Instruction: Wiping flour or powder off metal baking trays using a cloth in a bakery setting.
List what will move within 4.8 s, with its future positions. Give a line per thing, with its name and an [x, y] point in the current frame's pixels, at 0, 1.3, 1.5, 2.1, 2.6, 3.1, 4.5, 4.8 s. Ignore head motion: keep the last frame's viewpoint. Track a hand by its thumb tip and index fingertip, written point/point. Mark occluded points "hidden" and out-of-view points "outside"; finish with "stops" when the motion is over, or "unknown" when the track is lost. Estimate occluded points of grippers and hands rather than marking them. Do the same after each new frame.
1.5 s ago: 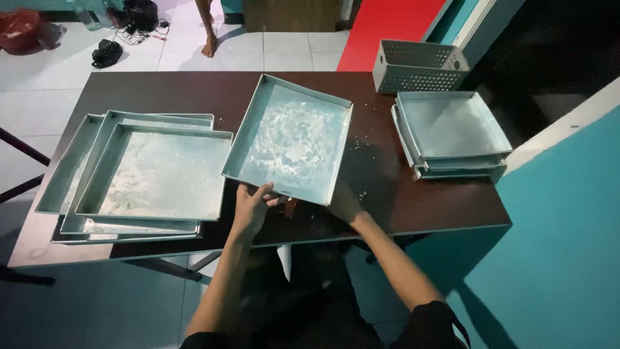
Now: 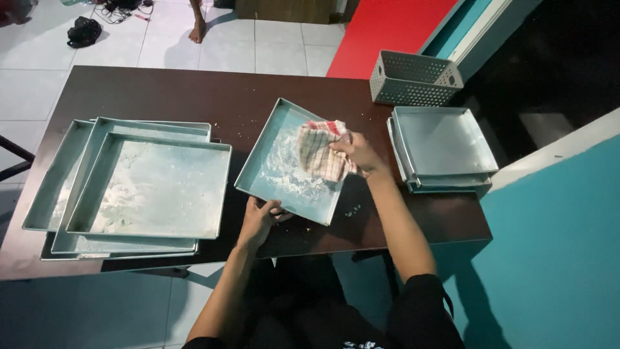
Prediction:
small square metal baking tray: [294, 162] [300, 153] [308, 164] [303, 156] [302, 162] [303, 159] [296, 156] [299, 155]
red and white checked cloth: [325, 150] [271, 175] [290, 141] [268, 178] [286, 136] [278, 159] [274, 169] [278, 152]
left hand: [283, 200]/[272, 183] [285, 192]/[281, 175] [286, 204]/[287, 184] [283, 197]/[283, 177] [282, 202]/[284, 182] [274, 192]/[287, 194] [275, 197]/[286, 192] [270, 199]/[280, 195]
right hand: [322, 146]/[327, 146] [269, 187]/[259, 166] [297, 148]/[284, 137] [263, 187]/[266, 171] [291, 146]/[286, 136] [279, 171]/[276, 157] [281, 182]/[278, 171] [280, 159]/[278, 151]

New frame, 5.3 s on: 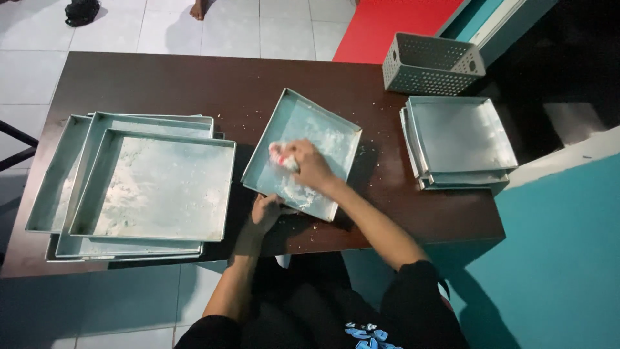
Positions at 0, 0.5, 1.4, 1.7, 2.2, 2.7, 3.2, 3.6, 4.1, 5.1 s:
small square metal baking tray: [302, 154] [314, 159] [309, 163] [307, 162] [320, 164] [301, 142] [298, 137] [308, 149] [309, 144] [308, 151]
red and white checked cloth: [284, 157] [305, 130] [294, 191] [317, 207] [278, 177] [317, 196] [319, 173] [346, 121] [301, 175] [312, 136]
left hand: [267, 192]/[279, 182] [290, 202]/[292, 178] [278, 195]/[279, 177] [280, 195]/[274, 172] [290, 198]/[288, 179] [274, 184]/[277, 194] [280, 192]/[280, 180] [289, 201]/[289, 186] [285, 187]/[281, 194] [282, 199]/[280, 184]
right hand: [293, 168]/[284, 157] [309, 139]/[304, 128] [301, 196]/[283, 190] [320, 215]/[313, 207] [278, 181]/[275, 171] [328, 200]/[317, 196] [323, 181]/[321, 171] [351, 133]/[351, 118] [314, 189]/[300, 176] [305, 141]/[307, 129]

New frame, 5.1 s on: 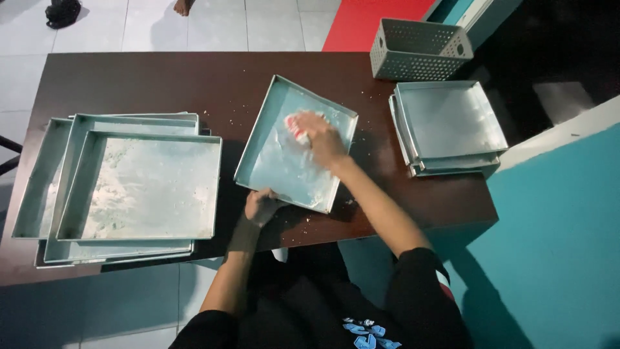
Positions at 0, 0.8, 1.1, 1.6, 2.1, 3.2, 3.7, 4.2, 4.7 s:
small square metal baking tray: [297, 144] [296, 140] [299, 145] [293, 137] [296, 146] [283, 138] [292, 146] [283, 139] [286, 151]
red and white checked cloth: [299, 129] [287, 140] [297, 114] [280, 174] [275, 150] [290, 170] [310, 115] [289, 171] [305, 136]
left hand: [274, 194]/[272, 180] [275, 195]/[273, 177] [274, 189]/[278, 179] [270, 190]/[273, 180] [275, 191]/[274, 172] [267, 182]/[262, 187] [271, 185]/[266, 196] [271, 187]/[259, 193] [272, 189]/[268, 193]
right hand: [293, 135]/[294, 122] [291, 141]/[287, 134] [298, 119]/[294, 111] [276, 181]/[278, 168] [283, 163]/[275, 147] [298, 178]/[288, 167] [317, 125]/[313, 113] [298, 182]/[287, 169] [314, 143]/[305, 133]

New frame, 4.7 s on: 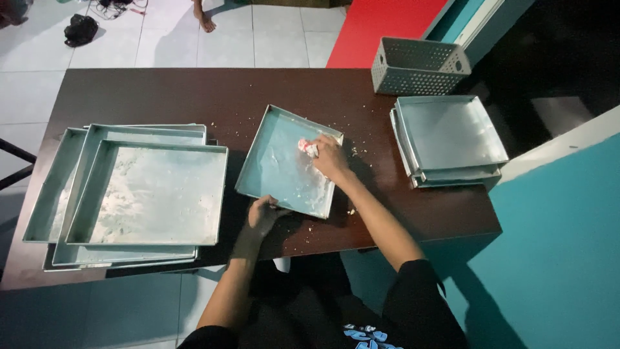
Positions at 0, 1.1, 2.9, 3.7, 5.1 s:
small square metal baking tray: [290, 162] [299, 170] stops
red and white checked cloth: [309, 147] [314, 167] [309, 149] [305, 140] [307, 161]
left hand: [276, 199]/[272, 203] [276, 216]/[273, 212] outside [278, 220]/[263, 219] [283, 218]/[260, 217]
right hand: [317, 155]/[308, 145] [322, 177]/[314, 171] [317, 156]/[309, 147] [314, 147]/[305, 137] [314, 167]/[308, 161]

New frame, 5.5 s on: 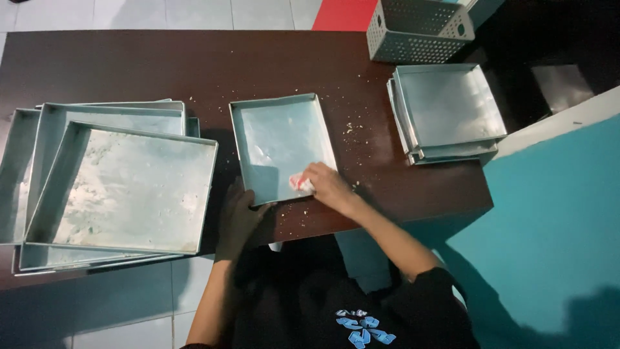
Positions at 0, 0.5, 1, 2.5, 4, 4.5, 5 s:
red and white checked cloth: [301, 182] [305, 119] [330, 185] [309, 184] [308, 176] [249, 154] [251, 146]
left hand: [274, 201]/[251, 204] [273, 203]/[251, 204] [278, 203]/[251, 203] [275, 199]/[252, 202] [269, 202]/[250, 206] [274, 196]/[253, 186] [274, 201]/[249, 205]
right hand: [315, 189]/[304, 183] [304, 114]/[305, 113] [332, 184]/[333, 181] [324, 189]/[313, 182] [314, 186]/[309, 178] [260, 166]/[256, 152] [256, 151]/[252, 146]

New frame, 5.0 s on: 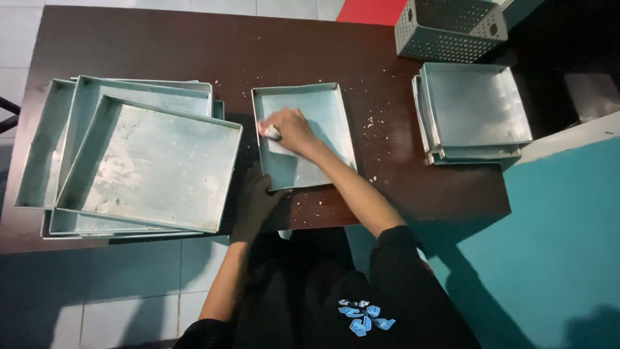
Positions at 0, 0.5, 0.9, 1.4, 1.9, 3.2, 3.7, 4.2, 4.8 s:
red and white checked cloth: [270, 131] [315, 176] [327, 166] [292, 100] [287, 107] [331, 98] [328, 103] [338, 121] [354, 166]
right hand: [275, 137]/[271, 131] [325, 182]/[315, 175] [332, 170]/[328, 169] [295, 107]/[297, 108] [284, 121]/[276, 103] [318, 96]/[322, 87] [332, 105]/[334, 105] [345, 123]/[345, 119] [354, 166]/[352, 162]

